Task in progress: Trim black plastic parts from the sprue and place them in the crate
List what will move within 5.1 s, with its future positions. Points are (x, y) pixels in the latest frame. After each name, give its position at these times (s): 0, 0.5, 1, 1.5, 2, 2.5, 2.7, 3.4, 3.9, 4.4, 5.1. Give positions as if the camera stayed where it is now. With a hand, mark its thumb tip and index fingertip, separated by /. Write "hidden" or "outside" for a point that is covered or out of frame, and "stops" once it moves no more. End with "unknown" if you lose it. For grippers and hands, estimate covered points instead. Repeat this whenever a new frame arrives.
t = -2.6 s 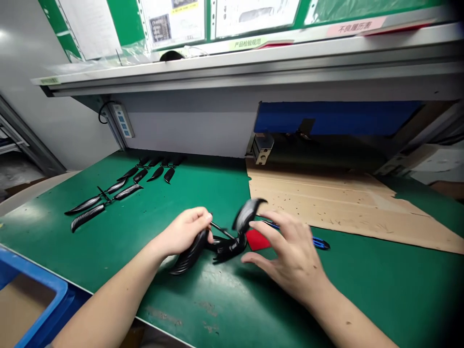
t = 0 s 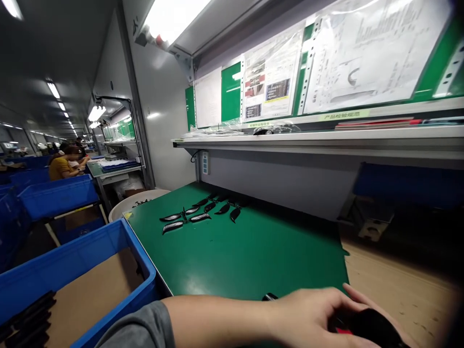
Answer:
black plastic molded parts set: (366, 327) (320, 312) (321, 330) outside outside outside outside outside (329, 342) (324, 332) (331, 341)
blue utility knife: outside outside (393, 335) outside outside outside outside outside outside outside outside
left hand: (388, 347)/(372, 321) (325, 291)/(333, 293) (334, 317)/(347, 347) outside outside outside outside outside (339, 331)/(345, 342) (332, 316)/(341, 325) (338, 328)/(341, 343)

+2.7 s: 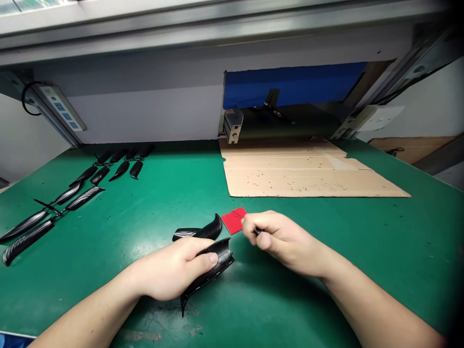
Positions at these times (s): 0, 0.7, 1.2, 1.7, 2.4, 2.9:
black plastic molded parts set: (210, 261) (212, 259) (208, 246) (205, 240) (209, 244) hidden
blue utility knife: (258, 232) (247, 240) (246, 224) (278, 214) (272, 225) (234, 226)
left hand: (221, 255)/(220, 273) (219, 252)/(220, 265) (212, 234)/(219, 233) (208, 223)/(217, 220) (212, 231)/(216, 237) unknown
right hand: (257, 241)/(256, 248) (229, 243)/(235, 255) (234, 245)/(231, 223) (218, 248)/(233, 229) (220, 243)/(234, 245) (242, 252)/(226, 233)

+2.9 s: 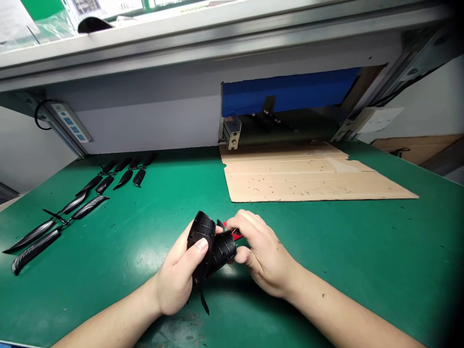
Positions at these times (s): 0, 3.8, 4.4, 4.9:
black plastic molded parts set: hidden (215, 215) (199, 213) (203, 213)
blue utility knife: (233, 232) hidden (246, 212) (263, 210)

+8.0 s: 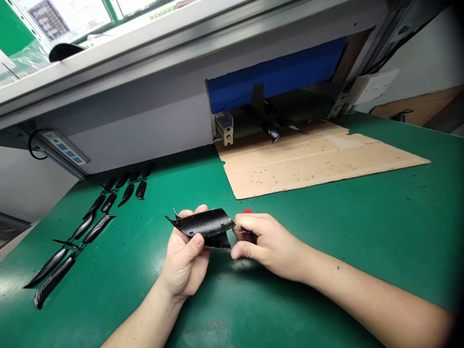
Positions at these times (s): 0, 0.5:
blue utility knife: (248, 233) (262, 218)

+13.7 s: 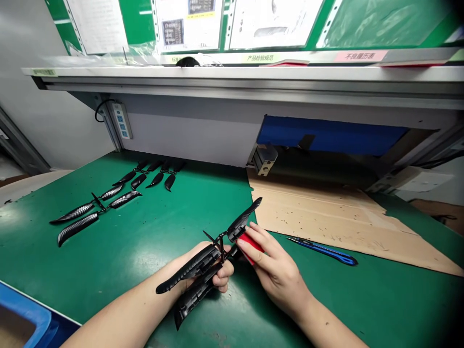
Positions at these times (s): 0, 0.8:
red square pad: (251, 246) (273, 241)
left hand: (230, 248)/(224, 265) (230, 246)/(245, 257)
right hand: (251, 259)/(234, 248) (263, 245)/(255, 237)

